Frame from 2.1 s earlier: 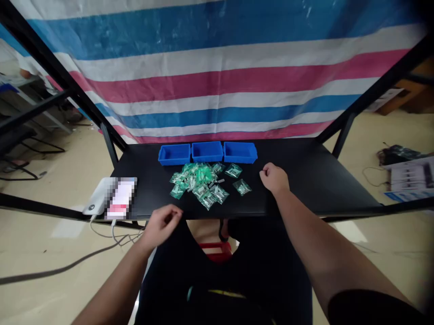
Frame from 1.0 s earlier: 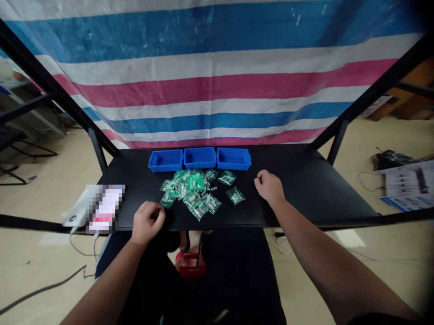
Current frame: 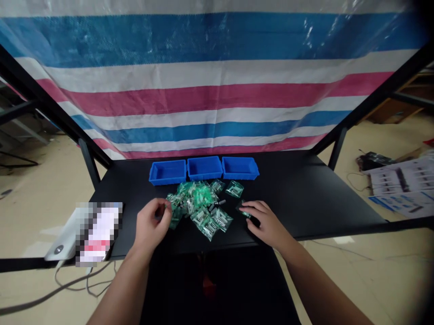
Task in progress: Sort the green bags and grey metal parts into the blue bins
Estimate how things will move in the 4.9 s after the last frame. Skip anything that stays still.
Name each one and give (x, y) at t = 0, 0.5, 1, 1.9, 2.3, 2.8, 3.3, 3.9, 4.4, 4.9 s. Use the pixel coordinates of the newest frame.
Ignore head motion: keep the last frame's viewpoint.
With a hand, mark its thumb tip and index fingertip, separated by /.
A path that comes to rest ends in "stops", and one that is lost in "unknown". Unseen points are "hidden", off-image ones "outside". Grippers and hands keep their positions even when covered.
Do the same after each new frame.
green bag: (245, 211) (244, 169) (236, 170) hidden hidden hidden hidden hidden hidden hidden
green bag: (235, 189) (235, 189) (234, 189) (233, 169) (231, 168) (231, 168) hidden hidden hidden hidden
green bag: hidden hidden hidden hidden hidden (212, 187) (236, 168) (237, 167) hidden hidden
green bag: hidden hidden hidden hidden hidden hidden hidden (212, 195) (231, 174) (233, 168)
left hand: (169, 207)/(170, 206) (180, 186)/(181, 186) (188, 189)/(190, 189) stops
right hand: (249, 219)/(238, 210) (246, 173)/(246, 170) (235, 196)/(233, 186) (236, 173)/(244, 169) (212, 201)/(204, 189) (215, 191)/(209, 190) (238, 174)/(242, 178) (218, 196)/(213, 195) (238, 174)/(238, 175) (221, 193)/(219, 187)

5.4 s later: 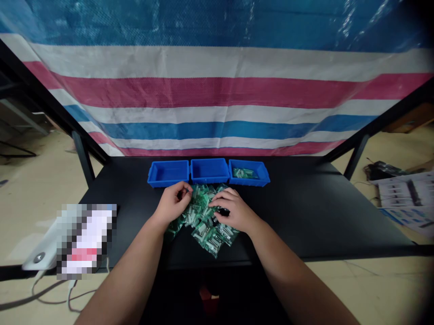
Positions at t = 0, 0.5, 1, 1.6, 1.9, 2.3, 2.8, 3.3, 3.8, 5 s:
green bag: hidden hidden (212, 205) (216, 190) (243, 172) (243, 172) hidden hidden hidden hidden
green bag: hidden hidden hidden hidden hidden hidden (218, 197) (245, 169) (244, 172) hidden
green bag: (223, 192) (223, 192) (223, 192) (223, 192) (223, 192) (223, 192) (223, 192) (223, 192) (222, 192) (242, 170)
right hand: (216, 213)/(209, 208) (211, 213)/(210, 205) (208, 215)/(213, 203) (227, 193)/(231, 195) (239, 182)/(245, 186) (213, 202)/(212, 193) (216, 199)/(214, 195) (245, 179)/(246, 175) (226, 198)/(220, 191) (251, 175)/(250, 175)

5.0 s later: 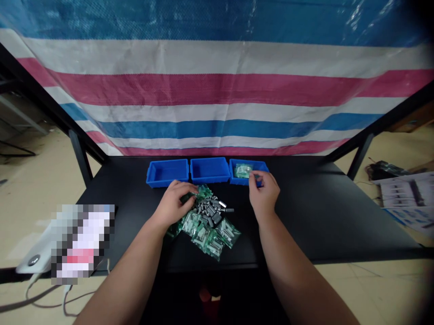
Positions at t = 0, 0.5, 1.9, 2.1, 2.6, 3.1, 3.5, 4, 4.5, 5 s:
green bag: (202, 191) (206, 195) (224, 177) (248, 166) (244, 171) (244, 171) hidden hidden hidden hidden
green bag: hidden hidden (207, 192) (207, 192) (207, 192) (205, 196) (213, 192) (261, 172) (263, 170) (257, 171)
green bag: hidden hidden hidden hidden hidden hidden hidden (177, 200) (177, 200) (165, 201)
left hand: (194, 197)/(199, 195) (200, 197)/(203, 195) (199, 195)/(199, 193) (198, 201)/(204, 192) (198, 200)/(204, 196) (196, 198)/(202, 199) (192, 193)/(196, 193) (169, 201)/(169, 195) (166, 205)/(165, 201) (161, 203)/(163, 199)
right hand: (253, 175)/(251, 175) (216, 199)/(212, 194) (231, 192)/(230, 175) (244, 182)/(254, 166) (235, 183)/(236, 174) (218, 197)/(206, 193) (226, 188)/(221, 187) (267, 176)/(266, 174) (266, 178)/(266, 178) (266, 173)/(265, 170)

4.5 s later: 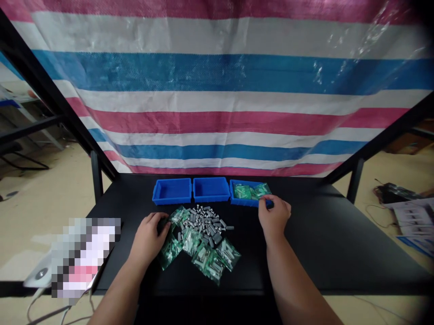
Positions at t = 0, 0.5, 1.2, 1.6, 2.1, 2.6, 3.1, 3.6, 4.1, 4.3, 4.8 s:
green bag: (177, 217) (168, 218) (154, 219) (207, 229) (254, 192) (255, 193) hidden hidden hidden hidden hidden
green bag: hidden (176, 211) (176, 211) (176, 211) (176, 211) (175, 209) (236, 216) (248, 194) hidden hidden hidden
green bag: (170, 252) (170, 252) (170, 252) (170, 252) (170, 252) (170, 252) (189, 239) (162, 246) (209, 247) (226, 231) (254, 190)
left hand: (169, 222)/(168, 218) (165, 220)/(166, 216) (155, 217)/(153, 217) (206, 234)/(199, 226) (174, 218)/(172, 209) (170, 215)/(171, 209) (195, 239)/(194, 226) (167, 244)/(166, 232) (202, 245)/(195, 239) (196, 244)/(192, 239) (187, 250)/(187, 239)
right hand: (264, 199)/(264, 198) (264, 193)/(263, 190) (266, 197)/(266, 197) (217, 237)/(214, 224) (264, 194)/(260, 189) (257, 199)/(256, 193) (240, 219)/(232, 209) (252, 200)/(252, 191) (211, 254)/(207, 238) (236, 225)/(234, 224) (256, 197)/(253, 196)

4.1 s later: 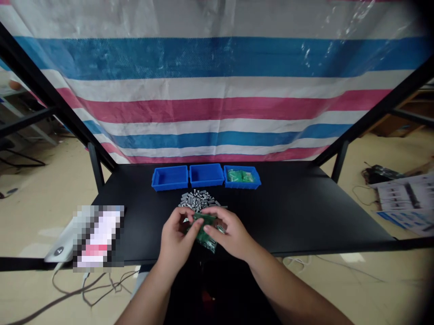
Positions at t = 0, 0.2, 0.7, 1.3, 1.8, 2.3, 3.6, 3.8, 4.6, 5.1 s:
green bag: (204, 219) (219, 206) (247, 173) (237, 176) hidden hidden hidden hidden hidden hidden
green bag: (189, 220) (189, 220) (190, 220) (185, 219) (205, 229) (249, 176) (244, 177) hidden hidden hidden
green bag: (199, 231) (199, 231) (199, 231) (199, 231) (202, 234) (205, 236) (211, 229) (230, 192) (242, 176) hidden
green bag: (223, 228) (223, 228) (223, 228) (223, 228) (223, 228) (223, 228) (223, 228) (223, 228) (223, 228) (237, 252)
left hand: (198, 219)/(192, 215) (194, 220)/(190, 216) (186, 227)/(186, 218) (181, 225)/(180, 220) (197, 236)/(191, 230) (195, 243)/(207, 230) (203, 239)/(207, 233) (213, 247)/(215, 237) (215, 259)/(220, 256) (206, 247)/(210, 245)
right hand: (206, 226)/(203, 214) (228, 202)/(226, 202) (248, 179)/(245, 179) (246, 179)/(244, 180) (218, 230)/(212, 215) (259, 177)/(252, 173) (220, 231)/(214, 228) (239, 193)/(234, 192) (231, 202)/(225, 197) (245, 264)/(236, 259)

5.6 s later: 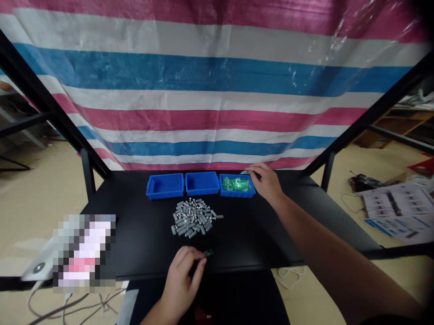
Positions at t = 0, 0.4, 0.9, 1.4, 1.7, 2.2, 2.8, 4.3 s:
green bag: (247, 172) (235, 183) (235, 183) hidden hidden hidden hidden hidden
green bag: (207, 254) (208, 253) (202, 258) (232, 169) (230, 183) (229, 183) (229, 183) hidden
left hand: (202, 261)/(205, 260) (202, 261)/(206, 261) (202, 264)/(205, 266) (200, 262)/(202, 265) (199, 265)/(202, 268) (200, 267)/(203, 269) (188, 253)/(191, 254) (201, 194)/(203, 192)
right hand: (251, 171)/(245, 170) (242, 178)/(239, 175) (208, 269)/(196, 253) (234, 171)/(232, 171) (231, 177)/(227, 178) (225, 185)/(226, 172) (228, 190)/(227, 182) (221, 220)/(221, 208)

